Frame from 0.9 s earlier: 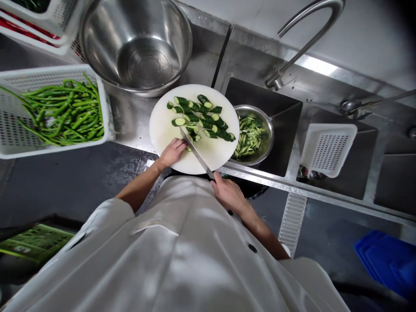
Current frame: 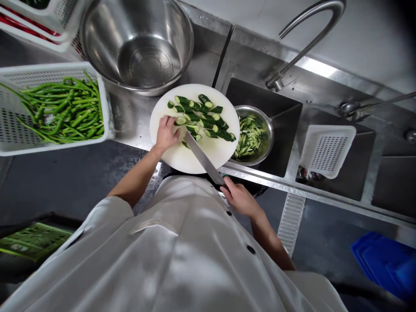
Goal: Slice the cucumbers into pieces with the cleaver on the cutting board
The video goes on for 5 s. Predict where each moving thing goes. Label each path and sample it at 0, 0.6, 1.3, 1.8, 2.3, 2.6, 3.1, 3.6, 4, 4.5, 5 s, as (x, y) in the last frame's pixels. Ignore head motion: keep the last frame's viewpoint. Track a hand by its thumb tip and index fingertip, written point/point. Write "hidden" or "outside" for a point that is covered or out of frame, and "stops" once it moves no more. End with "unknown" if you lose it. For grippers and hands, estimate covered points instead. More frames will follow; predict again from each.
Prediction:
steel cleaver: (204, 160) (200, 156) (194, 155) (199, 157) (195, 160) (197, 157) (199, 158) (199, 153) (198, 152) (196, 154) (192, 153)
cucumber chunk: (179, 121) (185, 145) (183, 146) (183, 146) hidden hidden hidden hidden hidden hidden hidden
cucumber chunk: hidden hidden hidden hidden (185, 117) (185, 126) (173, 136) (180, 143) (184, 147) (185, 149) (184, 150)
left hand: (179, 131)/(179, 125) (181, 153)/(188, 148) (180, 150)/(184, 150) (177, 142)/(181, 141) (182, 121)/(188, 114) (181, 133)/(188, 124) (179, 141)/(175, 138) (179, 147)/(180, 139) (178, 151)/(182, 144) (181, 150)/(186, 149) (180, 150)/(186, 150)
right hand: (219, 187)/(218, 184) (215, 183)/(215, 178) (209, 181)/(210, 178) (216, 184)/(215, 180) (210, 183)/(209, 180) (212, 181)/(210, 177) (213, 182)/(212, 180) (212, 178)/(211, 175) (210, 178)/(210, 175) (212, 182)/(212, 179) (208, 181)/(209, 179)

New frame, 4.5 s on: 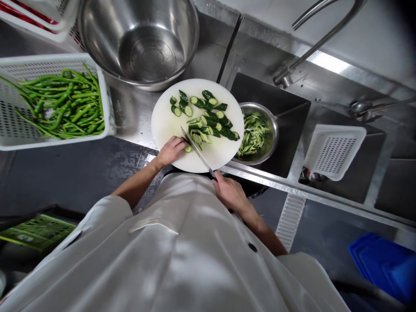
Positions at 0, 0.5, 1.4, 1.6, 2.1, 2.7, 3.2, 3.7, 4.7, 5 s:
steel cleaver: (198, 153) (194, 151) (191, 152) (195, 154) (201, 157) (198, 153) (195, 148) (193, 150) (202, 149) (190, 161)
cucumber chunk: (176, 110) (176, 110) (176, 110) (176, 110) (176, 110) (180, 138) (182, 140) (182, 141) (181, 139) hidden
left hand: (183, 148)/(188, 147) (182, 148)/(188, 147) (182, 148)/(187, 148) (181, 148)/(186, 148) (177, 126)/(178, 120) (181, 143)/(181, 140) (180, 142)/(183, 144) (180, 142)/(182, 144) (175, 131)/(179, 131) (190, 114)/(189, 105)
right hand: (214, 182)/(214, 179) (210, 181)/(210, 178) (206, 181)/(207, 177) (208, 182)/(209, 177) (219, 187)/(217, 185) (210, 179)/(210, 176) (208, 177)/(209, 174) (206, 177)/(206, 173) (217, 180)/(216, 175) (209, 183)/(208, 182)

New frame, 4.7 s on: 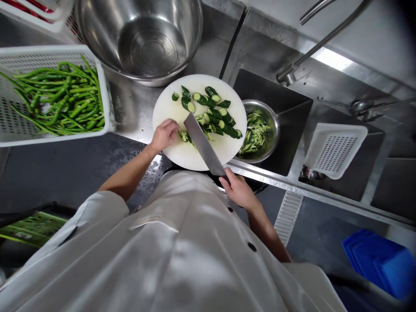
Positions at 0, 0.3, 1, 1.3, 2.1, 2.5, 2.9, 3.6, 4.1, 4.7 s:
steel cleaver: (205, 146) (192, 159) (195, 147) (197, 147) (193, 147) (188, 145) (190, 146) (186, 142) (190, 160) (197, 148)
cucumber chunk: (188, 105) (191, 107) (179, 138) (183, 140) (182, 141) (181, 141) (182, 141) (181, 141) hidden hidden
left hand: (177, 128)/(181, 128) (193, 110)/(191, 101) (175, 143)/(180, 137) (177, 143)/(184, 139) (177, 143)/(183, 140) (178, 141)/(183, 141) (178, 142)/(183, 141) (178, 142)/(183, 142) (183, 102)/(193, 94) (183, 104)/(184, 99)
right hand: (220, 178)/(218, 173) (212, 181)/(210, 180) (210, 174)/(210, 169) (216, 177)/(217, 173) (209, 175)/(209, 172) (207, 175)/(207, 172) (206, 175)/(207, 170) (202, 171)/(204, 166) (211, 183)/(210, 182) (210, 174)/(210, 169)

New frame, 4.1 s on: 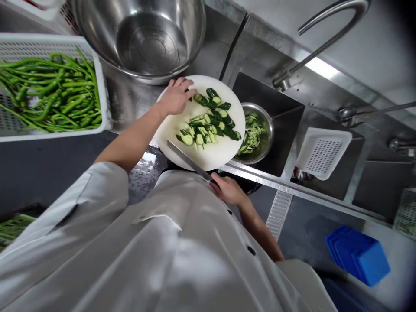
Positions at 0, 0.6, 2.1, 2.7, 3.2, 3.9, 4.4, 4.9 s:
steel cleaver: (190, 161) (197, 149) (193, 145) (193, 147) (186, 142) (191, 161) (190, 159) (207, 159)
cucumber chunk: (190, 95) (185, 100) (181, 140) (180, 139) (179, 140) hidden hidden hidden
bunch of cucumber chunks: (216, 105) (216, 105) (216, 105) (216, 105) (216, 105) (213, 103) (214, 98) (212, 95)
left hand: (183, 102)/(195, 95) (183, 104)/(185, 99) (176, 141)/(181, 139) (176, 139)/(180, 139) (175, 139)/(180, 140) (221, 136)/(231, 128) (209, 117)/(218, 107) (205, 125)/(211, 122)
right hand: (211, 184)/(210, 183) (210, 175)/(209, 170) (207, 173)/(207, 170) (206, 174)/(206, 170) (202, 171)/(202, 166) (211, 182)/(209, 180) (212, 182)/(210, 179) (231, 179)/(228, 176)

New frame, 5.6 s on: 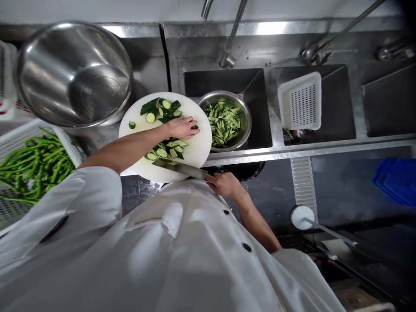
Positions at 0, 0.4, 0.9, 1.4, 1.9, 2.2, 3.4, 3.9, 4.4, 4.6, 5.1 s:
steel cleaver: (181, 168) (179, 169) (170, 175) (171, 175) (171, 161) (182, 153) (175, 160) (173, 160) (181, 170) (182, 158) (179, 159)
cucumber chunk: hidden hidden (189, 122) (193, 119) (131, 147) (165, 157) (168, 157) (166, 157) (167, 154) hidden hidden
cucumber chunk: hidden hidden hidden hidden hidden (134, 145) (134, 145) (134, 145) (136, 145) (144, 148) (161, 160)
left hand: (191, 137)/(197, 135) (187, 132)/(192, 128) (150, 140)/(148, 131) (191, 125)/(193, 125) (135, 147)/(136, 142) (167, 158)/(166, 154) (164, 159)/(169, 159) (164, 160)/(169, 160) (144, 148)/(137, 141) (151, 152)/(144, 146) (160, 165)/(162, 160)
right hand: (207, 183)/(205, 179) (207, 185)/(205, 180) (199, 187)/(198, 183) (197, 187)/(197, 184) (189, 178)/(187, 176) (200, 173)/(199, 169) (197, 180)/(198, 176) (196, 179)/(196, 174) (206, 184)/(206, 182) (201, 177)/(200, 173) (198, 180)/(199, 176)

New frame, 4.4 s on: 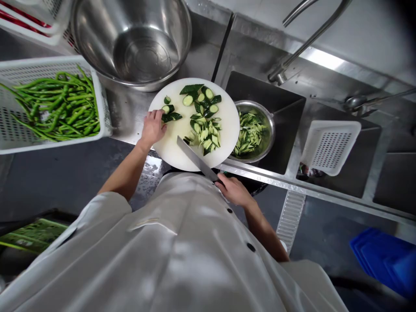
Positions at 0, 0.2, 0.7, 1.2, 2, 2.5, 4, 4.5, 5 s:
steel cleaver: (198, 160) (202, 149) (200, 149) (194, 147) stops
cucumber chunk: (164, 119) (171, 126) (183, 143) (185, 144) (183, 145) (183, 145) hidden hidden hidden
cucumber chunk: (176, 116) (176, 116) (176, 116) (176, 116) (176, 116) (176, 116) (178, 138) (182, 142) (183, 144)
left hand: (169, 125)/(165, 116) (174, 131)/(170, 123) (178, 148)/(182, 143) (182, 148)/(187, 147) (181, 146)/(185, 147) (181, 146)/(185, 147) (178, 145)/(182, 145) stops
right hand: (218, 183)/(216, 181) (215, 175)/(213, 171) (211, 176)/(211, 173) stops

